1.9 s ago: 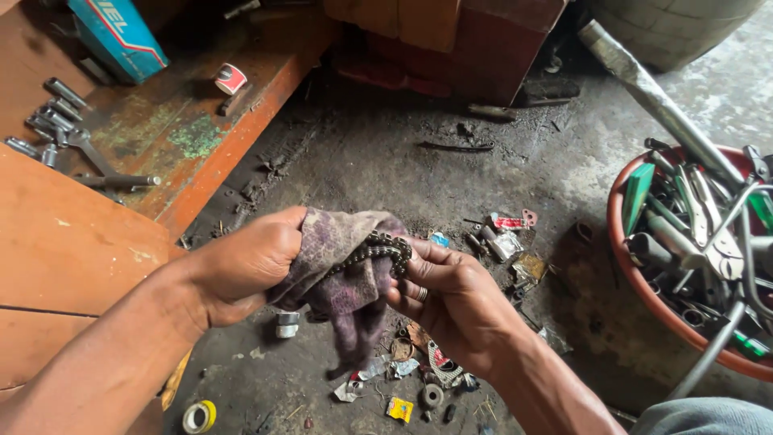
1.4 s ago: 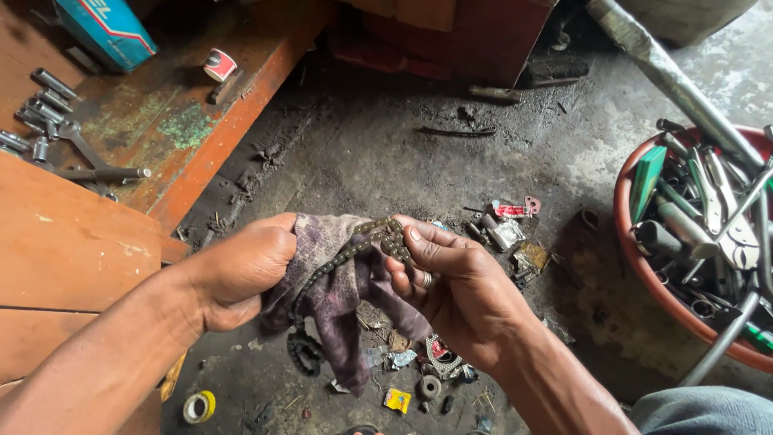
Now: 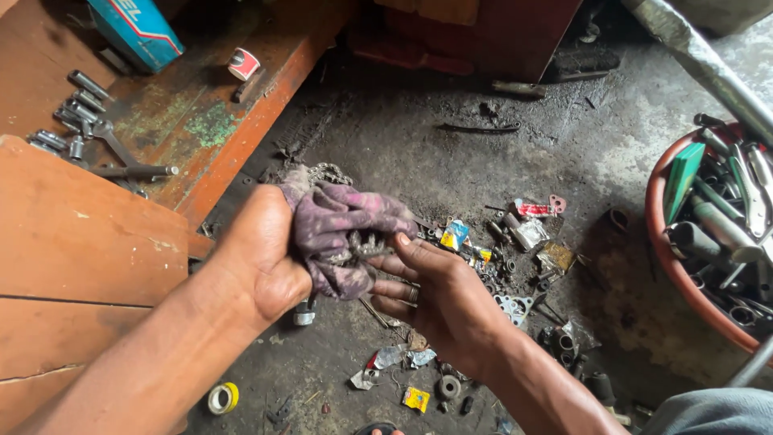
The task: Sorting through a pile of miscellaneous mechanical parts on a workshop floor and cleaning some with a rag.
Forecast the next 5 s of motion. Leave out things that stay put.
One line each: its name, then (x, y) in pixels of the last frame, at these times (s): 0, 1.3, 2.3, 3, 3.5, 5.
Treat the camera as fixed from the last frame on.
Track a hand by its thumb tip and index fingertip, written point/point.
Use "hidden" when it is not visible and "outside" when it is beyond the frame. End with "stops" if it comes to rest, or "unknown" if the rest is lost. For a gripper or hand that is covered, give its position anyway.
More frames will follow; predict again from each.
purple stained rag: (342, 232) (333, 198) (342, 208) (346, 219) (373, 236) (258, 187)
metal timing chain: (344, 236) (307, 226) (318, 225) (335, 236) (452, 276) hidden
left hand: (326, 176)/(385, 197) (261, 149)/(282, 141) (287, 164)/(301, 153) (298, 157)/(327, 160) (342, 217)/(360, 218) (246, 148)/(275, 170)
right hand: (405, 241)/(386, 247) (388, 276)/(396, 247) (385, 277)/(393, 247) (402, 262)/(405, 235) (467, 222)/(441, 240) (521, 210)/(530, 217)

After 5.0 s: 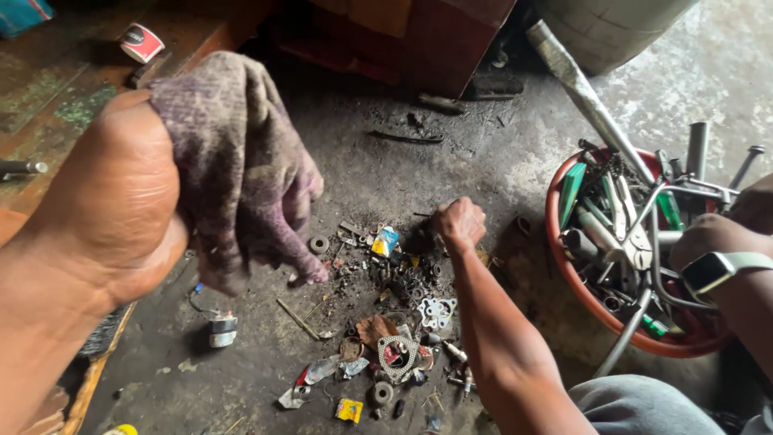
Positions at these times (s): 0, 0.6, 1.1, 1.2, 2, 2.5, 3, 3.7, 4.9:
purple stained rag: (242, 163) (233, 206) (168, 210) (157, 211) (240, 165) (176, 172) (200, 168) (230, 157) (238, 189)
red and white wrapper: hidden (439, 211) (414, 224) (412, 226) (418, 260) (422, 279) stops
left hand: (229, 116)/(264, 145) (206, 110)/(256, 161) (79, 62)/(150, 122) (45, 27)/(142, 109) (134, 26)/(224, 69) (62, 23)/(146, 49) (52, 31)/(125, 48) (108, 137)/(149, 130) (125, 131)/(180, 130)
right hand: (447, 208)/(455, 214) (471, 208)/(462, 205) (440, 225)/(432, 222) (439, 230)/(431, 229) (428, 288)/(415, 270) (375, 272)/(372, 266) (398, 261)/(395, 249) (409, 270)/(400, 258) (388, 262)/(381, 261)

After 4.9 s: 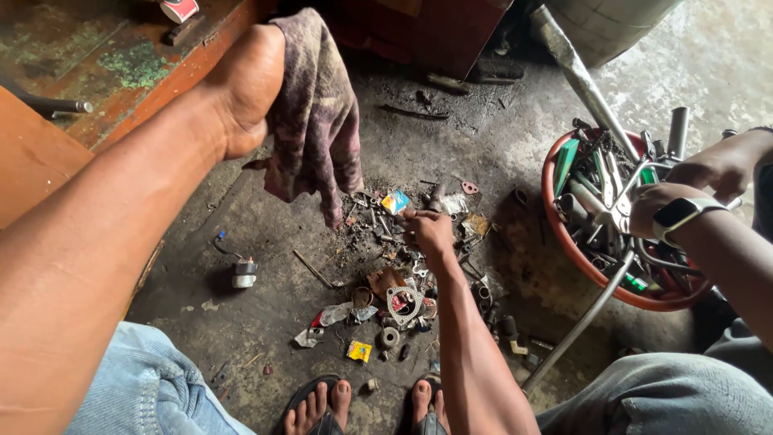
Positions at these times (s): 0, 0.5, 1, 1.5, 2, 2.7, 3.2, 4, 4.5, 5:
purple stained rag: (314, 115) (314, 115) (300, 135) (315, 108) (288, 135) (363, 192) (362, 170) (361, 186) (371, 190) (386, 193)
left hand: (240, 55)/(274, 62) (286, 44)/(324, 53) (292, 77)/(320, 93) (302, 50)/(337, 63) (285, 80)/(306, 99) (358, 164)/(371, 160) (356, 150)/(374, 138) (341, 157)/(353, 157) (352, 163)/(371, 164) (363, 162)/(380, 155)
right hand: (409, 216)/(402, 216) (380, 233)/(383, 226) (382, 217)/(386, 221) (358, 243)/(356, 229) (346, 232)/(343, 232) (378, 163)/(383, 139) (384, 171)/(380, 167) (366, 171)/(367, 154) (380, 189)/(386, 175) (391, 180)/(386, 160)

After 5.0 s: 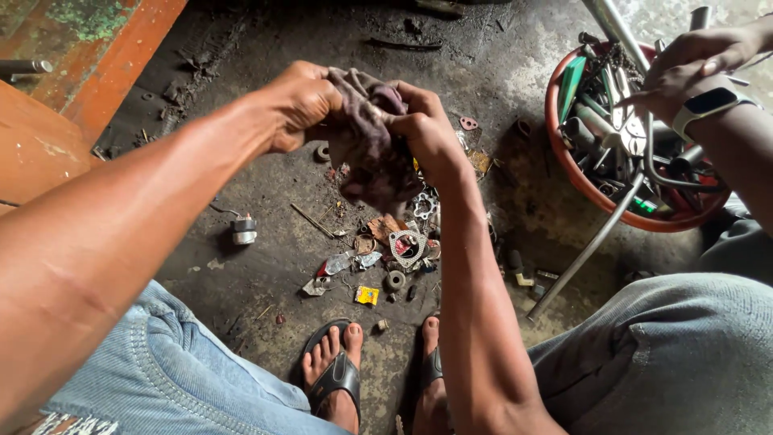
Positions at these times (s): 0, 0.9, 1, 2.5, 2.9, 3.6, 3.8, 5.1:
purple stained rag: (372, 139) (347, 147) (336, 160) (390, 178) (414, 168) (399, 173) (412, 167) (418, 168)
left hand: (344, 107)/(362, 97) (325, 96)/(319, 93) (331, 91)/(323, 91) (366, 189)/(367, 130) (366, 181)/(373, 138) (367, 180)/(383, 134) (367, 173)/(369, 127) (395, 162)/(405, 160)
right hand: (376, 124)/(369, 101) (343, 129)/(341, 116) (338, 125)/(341, 121) (384, 192)/(389, 166) (412, 180)/(415, 154) (405, 168)/(405, 156) (416, 168)/(415, 155) (420, 176)/(423, 163)

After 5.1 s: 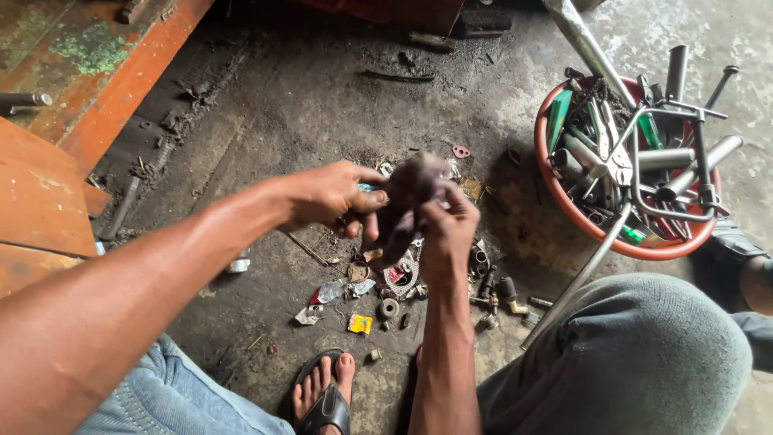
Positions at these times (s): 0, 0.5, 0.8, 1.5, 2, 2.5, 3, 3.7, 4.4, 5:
purple stained rag: (408, 199) (396, 199) (403, 198) (418, 216) (408, 203) (309, 98) (201, 55) (259, 77) (250, 84) (248, 113)
short metal sleeve: hidden hidden hidden hidden hidden (244, 210) (231, 188) hidden hidden hidden
left hand: (385, 195)/(395, 192) (397, 179)/(414, 173) (388, 187)/(400, 182) (249, 187)/(250, 194) (352, 195)/(340, 157) (322, 60)/(307, 94) (216, 10)/(212, 6) (270, 41)/(267, 46) (257, 35)/(246, 55) (264, 73)/(244, 80)
right hand: (411, 207)/(414, 195) (407, 184)/(399, 171) (395, 187)/(402, 178) (426, 189)/(430, 182) (451, 176)/(423, 168) (436, 193)/(441, 182) (250, 208)/(241, 197) (465, 141)/(464, 142) (337, 188)/(348, 195) (341, 190)/(354, 183)

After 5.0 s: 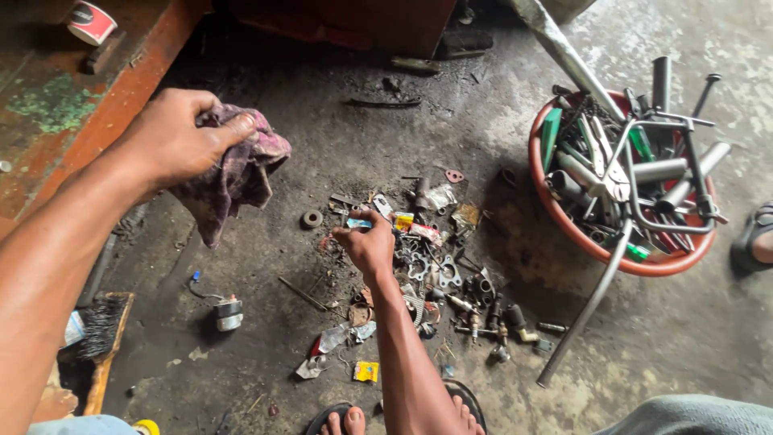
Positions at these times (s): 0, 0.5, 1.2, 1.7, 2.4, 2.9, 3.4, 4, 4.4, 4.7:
purple stained rag: (236, 167) (264, 206) (328, 268) (329, 220) (305, 271) (354, 260) (324, 200) (296, 218) (273, 200) (292, 166)
thin metal pin: hidden (369, 223) hidden hidden (359, 198) (305, 163) (298, 151) (289, 138) (291, 127) (283, 86)
left hand: (252, 124)/(229, 131) (296, 173)/(270, 174) (358, 229)/(348, 225) (330, 223)/(334, 222) (345, 176)/(345, 205) (299, 154)/(299, 194) (311, 167)/(316, 196) (268, 120)/(292, 166) (278, 115)/(292, 153) (267, 77)/(297, 117)
right hand: (340, 231)/(353, 220) (360, 225)/(356, 221) (366, 228)/(378, 198) (402, 211)/(414, 178) (375, 200)/(388, 179) (385, 198)/(379, 168) (330, 195)/(335, 167) (302, 188)/(311, 175) (409, 178)/(405, 169) (406, 175)/(410, 175)

